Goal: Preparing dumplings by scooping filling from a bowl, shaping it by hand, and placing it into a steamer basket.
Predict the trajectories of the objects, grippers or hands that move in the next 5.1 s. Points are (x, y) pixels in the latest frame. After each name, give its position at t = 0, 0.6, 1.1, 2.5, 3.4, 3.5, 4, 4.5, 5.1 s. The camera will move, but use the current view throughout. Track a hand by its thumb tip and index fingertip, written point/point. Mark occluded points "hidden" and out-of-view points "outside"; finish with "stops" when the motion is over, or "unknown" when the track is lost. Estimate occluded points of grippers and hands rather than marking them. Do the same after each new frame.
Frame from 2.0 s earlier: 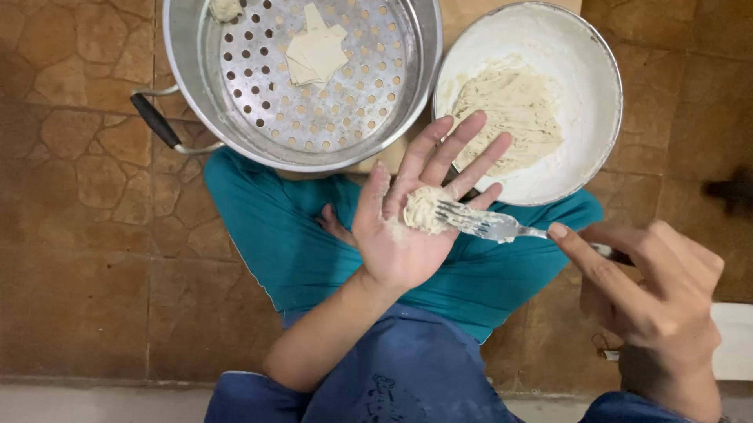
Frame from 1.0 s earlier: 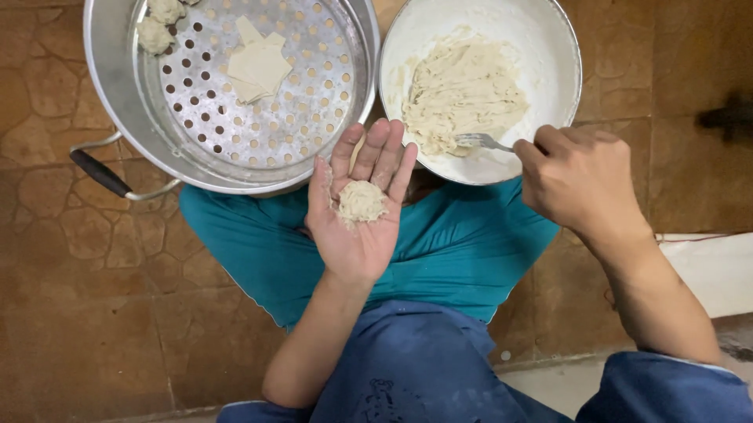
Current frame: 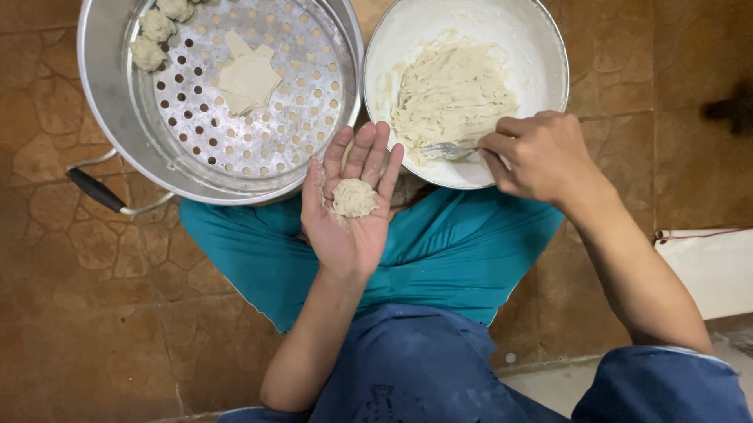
metal fork: (473, 148) (495, 135) (487, 144) (459, 138) (525, 118) (535, 129) (522, 118) (552, 105) (571, 83)
pale dumpling: (353, 199) (355, 198) (357, 195) (352, 198) (358, 196) (365, 192) (373, 185) (375, 188) (367, 187)
left hand: (312, 159)/(348, 129) (314, 163)/(347, 132) (315, 158)/(348, 129) (307, 160)/(342, 129) (319, 160)/(358, 126) (330, 154)/(366, 124) (337, 146)/(375, 117) (339, 150)/(377, 123) (331, 149)/(365, 122)
right hand: (492, 145)/(491, 141) (518, 137)/(513, 130) (510, 144)/(516, 147) (479, 137)/(480, 143) (547, 128)/(541, 117) (561, 139)/(555, 126) (549, 124)/(545, 114) (573, 105)/(572, 105) (596, 86)/(592, 84)

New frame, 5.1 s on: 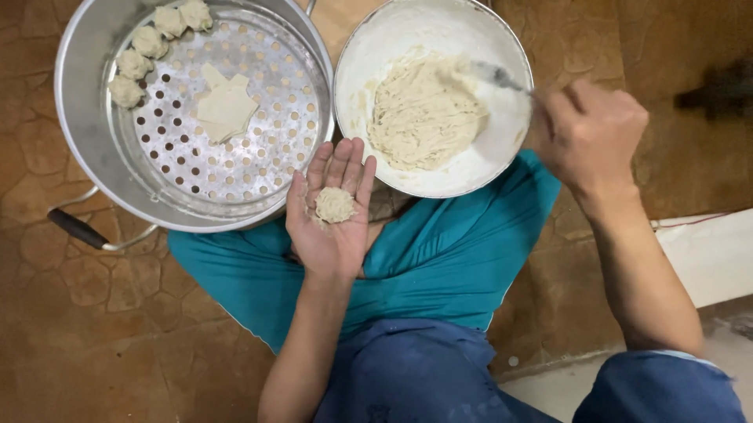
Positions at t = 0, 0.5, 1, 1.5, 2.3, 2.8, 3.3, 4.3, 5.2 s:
metal fork: (524, 90) (486, 133) (509, 133) (487, 114) (484, 121) (503, 133) (442, 200) (460, 207) (467, 220)
pale dumpling: (334, 206) (330, 208) (330, 209) (334, 209) (336, 210) (345, 208) (359, 215) (357, 229) (337, 228)
left hand: (296, 172)/(327, 144) (291, 176)/(321, 148) (295, 178)/(324, 153) (297, 178)/(330, 152) (302, 179)/(333, 154) (310, 175)/(345, 145) (321, 172)/(369, 144) (335, 186)/(367, 158) (280, 187)/(334, 162)
right hand: (547, 92)/(542, 90) (509, 130)/(512, 136) (527, 127)/(537, 128) (517, 111)/(515, 120) (499, 125)/(505, 120) (516, 142)/(511, 138) (473, 195)/(460, 195) (503, 188)/(476, 195) (527, 212)/(482, 207)

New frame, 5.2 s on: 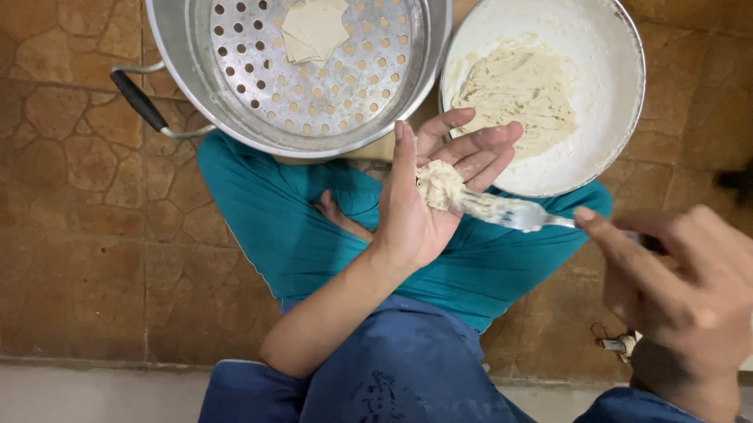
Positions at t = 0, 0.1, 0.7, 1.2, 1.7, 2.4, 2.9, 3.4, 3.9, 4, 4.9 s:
metal fork: (558, 221) (557, 218) (556, 224) (533, 210) (546, 212) (554, 226) (546, 216) (552, 195) (555, 196) (575, 193) (540, 223)
pale dumpling: (440, 186) (440, 188) (445, 185) (451, 195) (439, 193) (438, 195) (452, 205) (461, 216) (453, 207) (451, 200) (437, 198)
left hand: (394, 123)/(468, 115) (397, 127)/(470, 119) (416, 125)/(475, 121) (454, 149)/(484, 126) (443, 151)/(467, 123) (391, 143)/(464, 130) (408, 145)/(501, 146) (416, 138)/(527, 156) (399, 135)/(511, 140) (393, 131)/(498, 132) (377, 140)/(466, 129)
right hand: (625, 231)/(586, 212) (616, 221)/(585, 210) (616, 237)/(581, 217) (609, 211)/(558, 197) (619, 218)/(572, 203) (609, 253)/(583, 218) (621, 218)/(573, 206) (628, 194)/(582, 187) (625, 197)/(585, 195) (649, 201)/(606, 183) (608, 235)/(564, 218)

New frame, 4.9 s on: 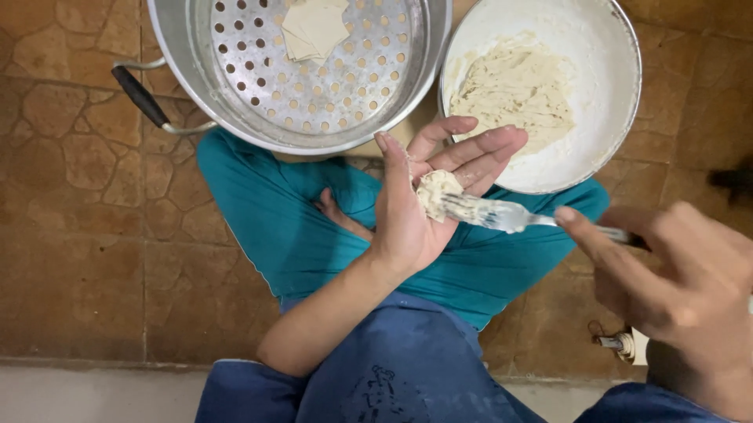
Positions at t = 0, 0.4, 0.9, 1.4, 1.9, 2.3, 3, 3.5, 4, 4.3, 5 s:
metal fork: (541, 220) (562, 210) (547, 216) (552, 218) (552, 189) (551, 183) (576, 193) (555, 203) (558, 203) (538, 210) (539, 233)
pale dumpling: (438, 195) (438, 195) (436, 191) (440, 195) (447, 198) (454, 208) (444, 202) (435, 195) (437, 184) (427, 191) (427, 195)
left hand: (377, 136)/(467, 125) (376, 135)/(466, 126) (371, 141)/(461, 123) (378, 140)/(469, 121) (384, 139)/(484, 127) (388, 142)/(496, 135) (381, 138)/(481, 128) (368, 135)/(462, 121) (380, 128)/(432, 83) (422, 133)/(458, 83) (392, 122)/(451, 101)
right hand: (609, 232)/(565, 215) (635, 233)/(588, 207) (623, 233)/(572, 210) (610, 244)/(582, 215) (617, 187)/(580, 188) (627, 180)/(578, 173) (645, 194)/(609, 183) (623, 219)/(583, 198) (619, 195)/(587, 197) (610, 201)/(568, 201) (596, 267)/(567, 224)

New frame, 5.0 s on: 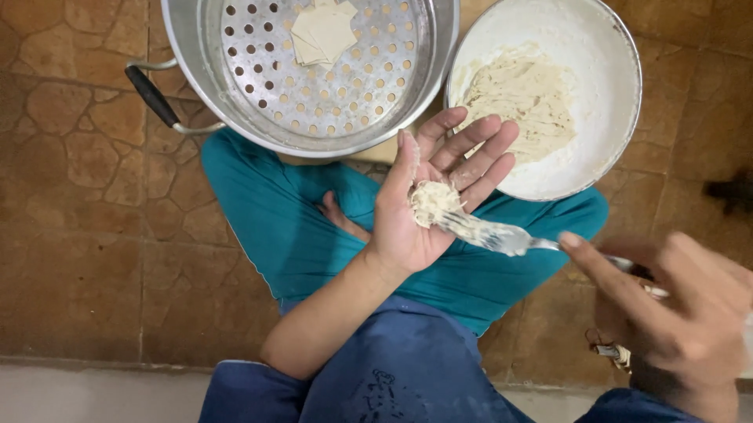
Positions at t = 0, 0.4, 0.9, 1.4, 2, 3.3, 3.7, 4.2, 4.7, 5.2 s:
metal fork: (541, 243) (535, 242) (535, 245) (541, 233) (555, 217) (541, 208) (568, 205) (550, 224) (555, 239) (559, 246)
pale dumpling: (434, 203) (429, 208) (427, 208) (434, 216) (438, 215) (453, 224) (454, 225) (443, 222) (437, 215) (438, 215)
left hand: (402, 130)/(461, 112) (385, 133)/(460, 115) (363, 134)/(453, 113) (377, 139)/(468, 126) (381, 140)/(474, 127) (415, 142)/(503, 138) (418, 145)/(505, 142) (398, 142)/(488, 134) (391, 145)/(469, 133) (382, 144)/(470, 126)
right hand: (596, 278)/(570, 235) (597, 251)/(560, 238) (597, 253)/(565, 239) (603, 239)/(572, 228) (620, 248)/(584, 210) (598, 206)/(572, 207) (627, 203)/(603, 203) (609, 234)/(581, 223) (608, 243)/(588, 239) (598, 245)/(588, 245)

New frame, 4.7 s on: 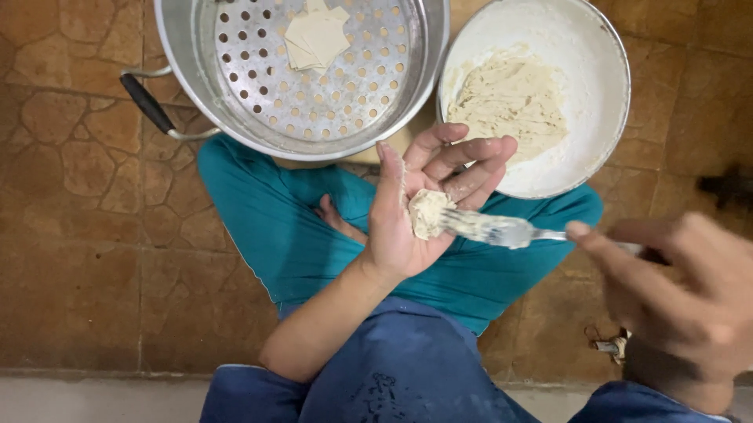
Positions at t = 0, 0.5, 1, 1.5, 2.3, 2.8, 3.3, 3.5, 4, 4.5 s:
left hand: (382, 146)/(458, 132) (373, 144)/(460, 125) (417, 142)/(437, 96) (402, 144)/(439, 103) (385, 134)/(472, 107) (372, 141)/(429, 114) (405, 147)/(439, 109) (396, 151)/(437, 111) (367, 159)/(452, 106) (400, 134)/(458, 118)
right hand: (601, 238)/(581, 235) (592, 240)/(581, 241) (610, 224)/(575, 221) (596, 236)/(568, 232) (610, 229)/(579, 229) (594, 242)/(572, 241) (602, 241)/(572, 229) (605, 221)/(586, 229) (600, 224)/(579, 222) (607, 226)/(591, 228)

